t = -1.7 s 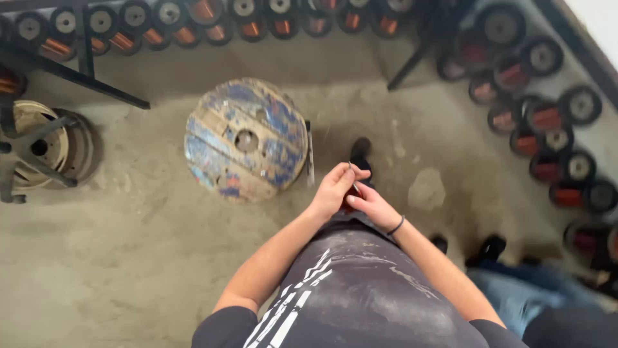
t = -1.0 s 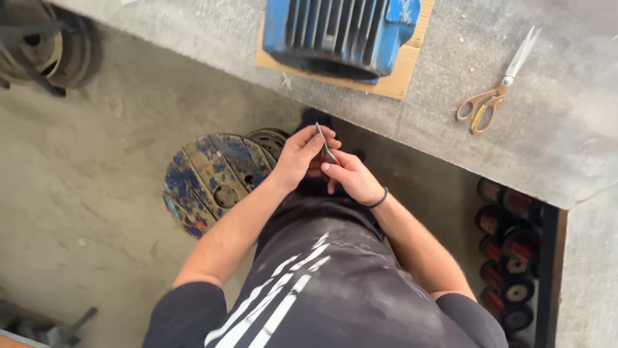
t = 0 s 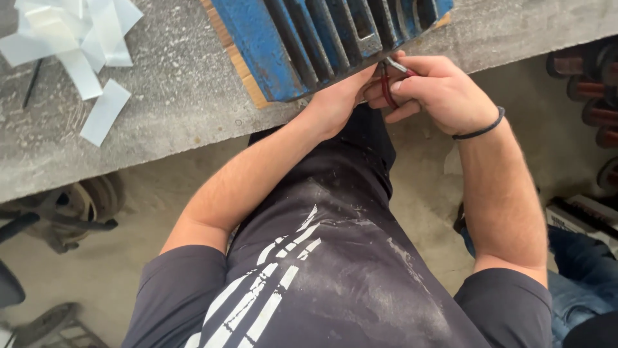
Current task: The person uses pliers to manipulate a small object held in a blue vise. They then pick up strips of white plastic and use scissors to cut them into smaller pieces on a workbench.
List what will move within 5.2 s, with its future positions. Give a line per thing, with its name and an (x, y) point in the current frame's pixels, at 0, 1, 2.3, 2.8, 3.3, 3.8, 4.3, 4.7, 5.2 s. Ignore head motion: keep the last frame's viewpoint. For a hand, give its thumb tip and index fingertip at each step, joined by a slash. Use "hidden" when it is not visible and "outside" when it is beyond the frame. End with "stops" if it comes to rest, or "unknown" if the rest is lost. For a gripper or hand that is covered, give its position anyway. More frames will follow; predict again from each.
red-handled pliers: (391, 72) (436, 76) (398, 87) (392, 97) (392, 95) (392, 92) (383, 98) stops
left hand: (371, 61)/(398, 59) (388, 100)/(384, 49) (381, 117)/(385, 73) (383, 119)/(384, 91) (378, 114)/(370, 102) stops
right hand: (397, 86)/(373, 72) (414, 86)/(404, 84) (403, 75)/(392, 73) (400, 74)/(395, 80) (396, 67)/(400, 73) (395, 79)/(386, 86) (395, 76)/(382, 76) (392, 80)/(380, 80) (379, 73)/(376, 90)

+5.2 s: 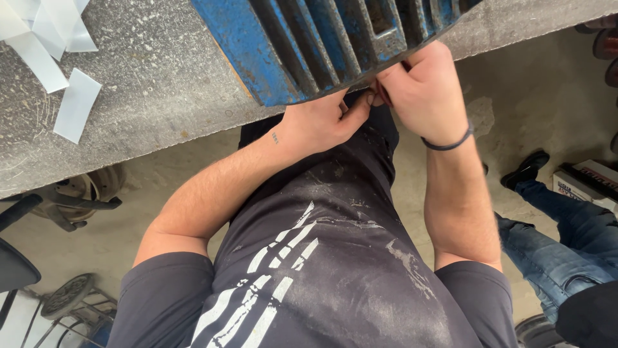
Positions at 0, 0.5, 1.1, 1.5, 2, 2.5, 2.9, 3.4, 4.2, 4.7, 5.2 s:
red-handled pliers: (380, 89) (380, 78) (372, 94) (381, 96) (379, 82) (375, 86) (367, 88) (375, 93) (358, 90) (369, 94) (355, 85)
left hand: (372, 99)/(368, 85) (367, 96)/(367, 71) (366, 99)/(368, 83) (370, 101)/(373, 94) (369, 101)/(372, 64) (367, 102)/(372, 70) (366, 100)/(367, 79) (368, 104)/(368, 84) (369, 112)/(363, 68) (364, 108)/(361, 84) (361, 122)/(344, 62)
right hand: (376, 53)/(371, 74) (381, 37)/(374, 54) (387, 65)/(372, 67) (376, 61)/(372, 80) (385, 59)/(370, 69) (386, 62)/(368, 65) (374, 63)/(367, 42) (369, 61)/(364, 68) (367, 61)/(355, 58) (360, 57)/(357, 62) (361, 68)/(347, 71)

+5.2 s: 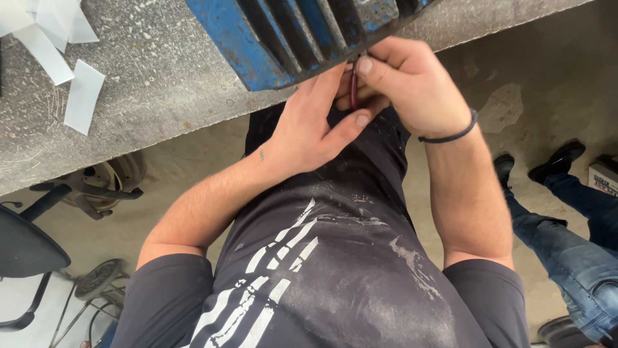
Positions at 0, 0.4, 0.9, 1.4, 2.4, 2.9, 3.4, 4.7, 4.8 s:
red-handled pliers: (355, 77) (345, 89) (355, 93) (344, 88) (345, 88) (353, 94) (345, 93) (348, 100) (346, 98)
left hand: (363, 116)/(343, 54) (362, 122)/(353, 64) (362, 118)/(350, 92) (361, 120)/(352, 77) (359, 117)/(347, 88) (359, 123)/(347, 97) (357, 120)/(354, 79) (356, 136)/(346, 103) (354, 137)/(346, 100)
right hand: (362, 59)/(348, 62) (357, 61)/(344, 65) (344, 57)/(339, 66) (354, 59)/(343, 60) (336, 57)/(333, 69) (343, 58)/(338, 65) (343, 58)/(338, 65) (341, 67)/(337, 83) (343, 67)/(337, 86)

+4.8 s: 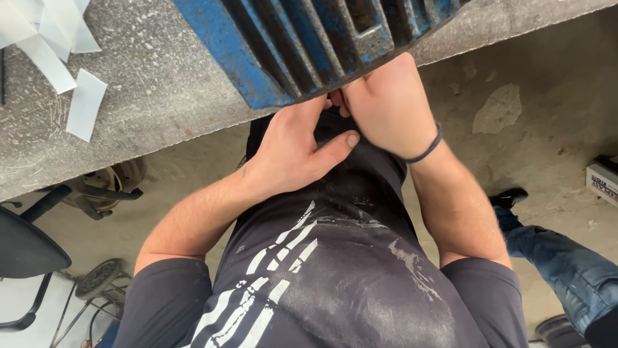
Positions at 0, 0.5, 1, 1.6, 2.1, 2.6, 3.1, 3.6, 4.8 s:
red-handled pliers: (344, 100) (352, 95) (340, 97) (342, 99) (341, 100) (335, 93) (335, 107) (340, 110) (349, 112)
left hand: (352, 139)/(343, 102) (352, 136)/(343, 93) (347, 138)/(339, 85) (348, 136)/(339, 101) (348, 131)/(336, 101) (346, 139)/(326, 53) (346, 145)/(327, 62) (345, 149)/(337, 72) (353, 157)/(354, 76)
right hand: (341, 69)/(334, 88) (341, 60)/(335, 72) (337, 64)/(331, 89) (337, 73)/(329, 83) (332, 62)/(327, 71) (336, 65)/(324, 84) (338, 66)/(325, 83) (337, 75)/(327, 98) (342, 75)/(334, 90)

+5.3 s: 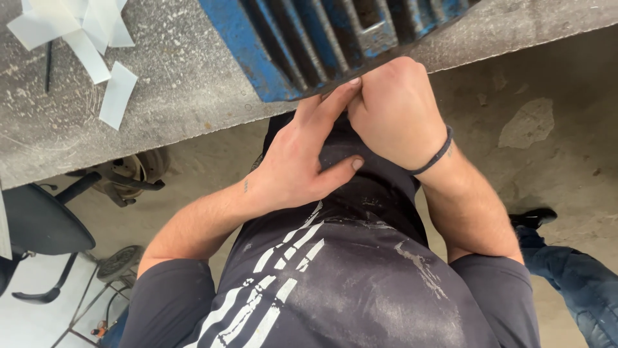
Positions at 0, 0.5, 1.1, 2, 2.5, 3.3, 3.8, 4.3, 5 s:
red-handled pliers: hidden hidden (352, 114) (336, 110) (346, 123) (349, 106) (354, 130) (362, 129) hidden
left hand: (354, 163)/(352, 80) (349, 157)/(340, 83) (355, 152)/(347, 80) (353, 162)/(350, 88) (350, 162)/(353, 88) (350, 166)/(353, 95) (342, 152)/(340, 87) (338, 128)/(347, 92) (357, 155)/(340, 65)
right hand: (358, 86)/(361, 98) (353, 94)/(365, 104) (355, 72)/(346, 82) (340, 77)/(326, 97) (341, 74)/(328, 82) (348, 76)/(336, 89) (345, 149)/(340, 132) (358, 153)/(346, 140) (370, 78)/(376, 59)

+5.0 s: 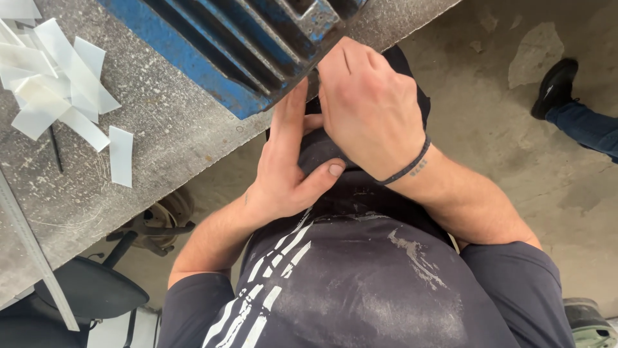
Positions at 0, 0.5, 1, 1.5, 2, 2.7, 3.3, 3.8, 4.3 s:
red-handled pliers: hidden hidden hidden hidden hidden (318, 125) (324, 122) (310, 86) (308, 88)
left hand: (338, 162)/(294, 85) (332, 165)/(294, 81) (328, 164)/(289, 84) (330, 165)/(300, 85) (331, 161)/(298, 91) (328, 166)/(297, 101) (305, 149)/(288, 96) (319, 155)/(288, 85) (316, 156)/(286, 86)
right hand: (329, 86)/(328, 69) (322, 90)/(324, 75) (327, 86)/(330, 83) (314, 85)/(321, 72) (305, 89)/(305, 78) (323, 121)/(319, 139) (320, 149)/(301, 133) (322, 101)/(314, 45) (319, 107)/(313, 49)

